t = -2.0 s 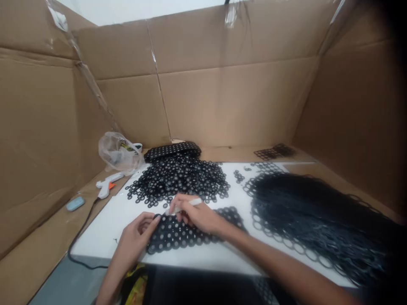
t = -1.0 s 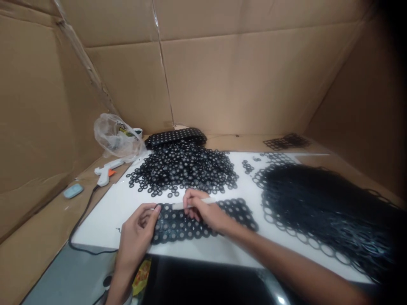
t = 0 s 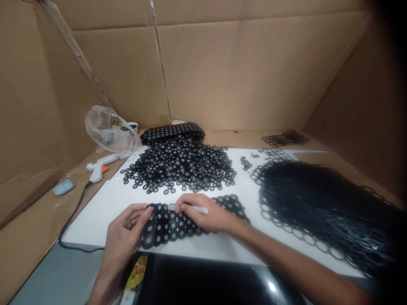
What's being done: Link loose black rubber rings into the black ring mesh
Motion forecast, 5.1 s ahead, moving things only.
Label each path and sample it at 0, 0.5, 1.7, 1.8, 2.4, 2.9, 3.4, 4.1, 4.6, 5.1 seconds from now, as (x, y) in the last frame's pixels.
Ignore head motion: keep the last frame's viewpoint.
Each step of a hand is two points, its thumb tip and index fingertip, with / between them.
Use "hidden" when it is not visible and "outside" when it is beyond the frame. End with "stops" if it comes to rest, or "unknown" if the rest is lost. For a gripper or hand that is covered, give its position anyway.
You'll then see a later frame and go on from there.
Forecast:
white craft knife: (188, 208) (193, 204) (206, 201) (206, 202) (201, 207) (201, 202) (215, 204) (224, 202) (217, 206) (235, 196)
left hand: (153, 209)/(147, 208) (165, 206)/(162, 205) (162, 207)/(159, 207) (162, 207)/(159, 208) (161, 209)/(158, 209) (182, 210)/(184, 203) (185, 203)/(184, 205) (185, 204)/(183, 205) (184, 205)/(183, 205) (200, 210)/(197, 207)
right hand: (184, 206)/(178, 214) (185, 201)/(181, 211) (202, 201)/(204, 212) (202, 201)/(204, 211) (197, 207)/(196, 218) (198, 201)/(197, 212) (211, 204)/(211, 216) (218, 200)/(222, 210) (211, 205)/(209, 217) (225, 186)/(221, 200)

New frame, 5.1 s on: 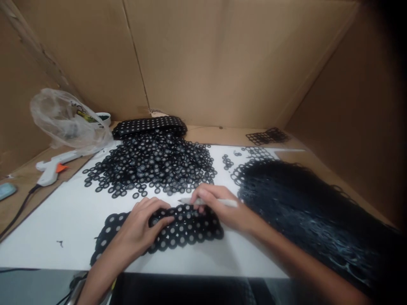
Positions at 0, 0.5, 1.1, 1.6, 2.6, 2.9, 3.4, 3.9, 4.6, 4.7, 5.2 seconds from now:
white craft knife: (207, 202) (245, 223) (266, 260) (239, 248) (201, 220) (217, 220) (210, 220) (227, 223) (233, 224) (244, 227) (237, 242)
left hand: (172, 215)/(170, 211) (174, 219)/(174, 210) (174, 219)/(173, 209) (173, 214)/(174, 212) (171, 211)/(171, 212) (175, 211)/(175, 211) (177, 211)/(177, 212) (190, 213)/(188, 216) (187, 212)/(188, 214) (191, 214)/(193, 213) (199, 218)/(198, 219)
right hand: (197, 190)/(193, 206) (228, 211)/(225, 215) (249, 239)/(245, 244) (222, 234)/(222, 222) (192, 221)/(192, 222) (207, 219)/(204, 218) (202, 222)/(199, 224) (214, 221)/(212, 223) (218, 223)/(216, 224) (226, 223)/(224, 225) (218, 230)/(212, 235)

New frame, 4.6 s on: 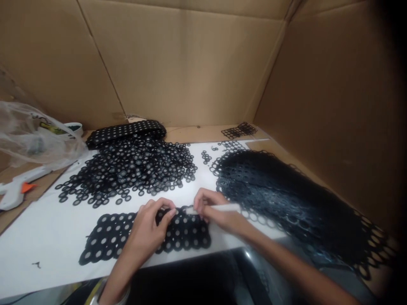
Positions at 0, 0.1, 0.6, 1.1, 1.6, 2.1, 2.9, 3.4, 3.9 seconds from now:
white craft knife: (211, 208) (220, 209) (216, 223) (237, 223) (231, 224) (247, 225) (245, 230) (239, 231) (255, 228)
left hand: (172, 208)/(174, 209) (175, 208)/(178, 207) (184, 210)/(183, 212) (195, 212)/(196, 212) (193, 211)/(196, 211) (196, 208)/(199, 208) (202, 212)/(201, 211) (200, 212)/(202, 214) (197, 212)/(201, 209)
right hand: (199, 211)/(197, 211) (205, 209)/(204, 211) (200, 216)/(195, 221) (219, 216)/(221, 216) (212, 217)/(217, 214) (228, 213)/(232, 213) (225, 219)/(231, 214) (218, 223)/(223, 216) (233, 211)/(227, 215)

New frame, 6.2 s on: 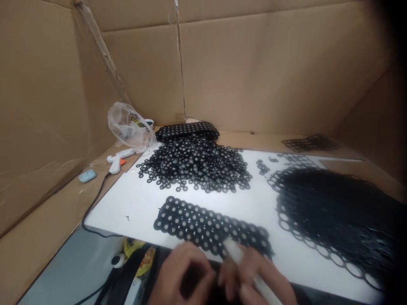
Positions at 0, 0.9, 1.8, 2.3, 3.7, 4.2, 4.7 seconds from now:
white craft knife: hidden (256, 262) (193, 223) (199, 225) (218, 225) (209, 224) (224, 226)
black rubber ring mesh strip: (210, 229) (209, 231) (211, 232) (208, 229) (204, 229) (202, 228) (200, 229)
left hand: (205, 268)/(203, 274) (173, 206)/(169, 199) (168, 206)/(168, 203) (165, 203)/(165, 202) (162, 206)/(160, 204) (159, 207)/(156, 203) (157, 208)/(154, 204)

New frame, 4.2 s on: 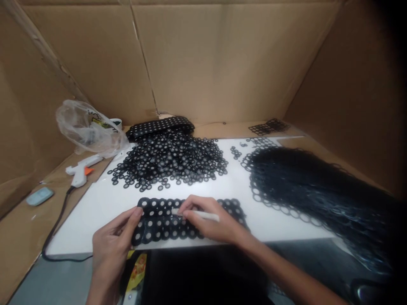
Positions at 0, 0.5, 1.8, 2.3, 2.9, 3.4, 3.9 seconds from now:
white craft knife: (195, 214) (209, 212) (211, 217) (223, 211) (215, 214) (216, 218) (228, 216)
black rubber ring mesh strip: (189, 220) (187, 222) (187, 224) (180, 222) (179, 221) (181, 221) (185, 222)
left hand: (141, 211)/(138, 208) (139, 213)/(136, 210) (135, 214)/(129, 213) (130, 213)/(123, 210) (137, 212)/(130, 209) (193, 218)/(190, 200) (191, 211)/(186, 204)
right hand: (188, 213)/(183, 215) (200, 211)/(194, 213) (202, 215)/(197, 217) (212, 210)/(209, 212) (204, 213)/(197, 213) (207, 216)/(200, 216) (214, 213)/(206, 212)

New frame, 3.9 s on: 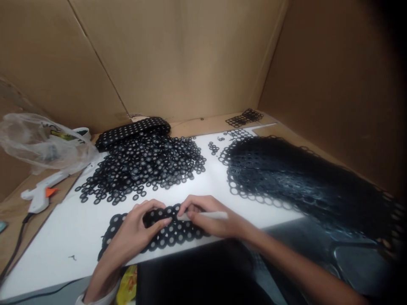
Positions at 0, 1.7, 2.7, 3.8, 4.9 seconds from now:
white craft knife: (202, 216) (219, 219) (225, 219) (236, 220) (247, 219)
left hand: (167, 216)/(163, 210) (181, 216)/(179, 207) (188, 214)/(184, 207) (198, 213)/(191, 207) (207, 211)/(200, 207)
right hand: (188, 215)/(180, 217) (203, 215)/(194, 208) (209, 215)/(202, 206) (218, 215)/(212, 203) (227, 214)/(221, 205)

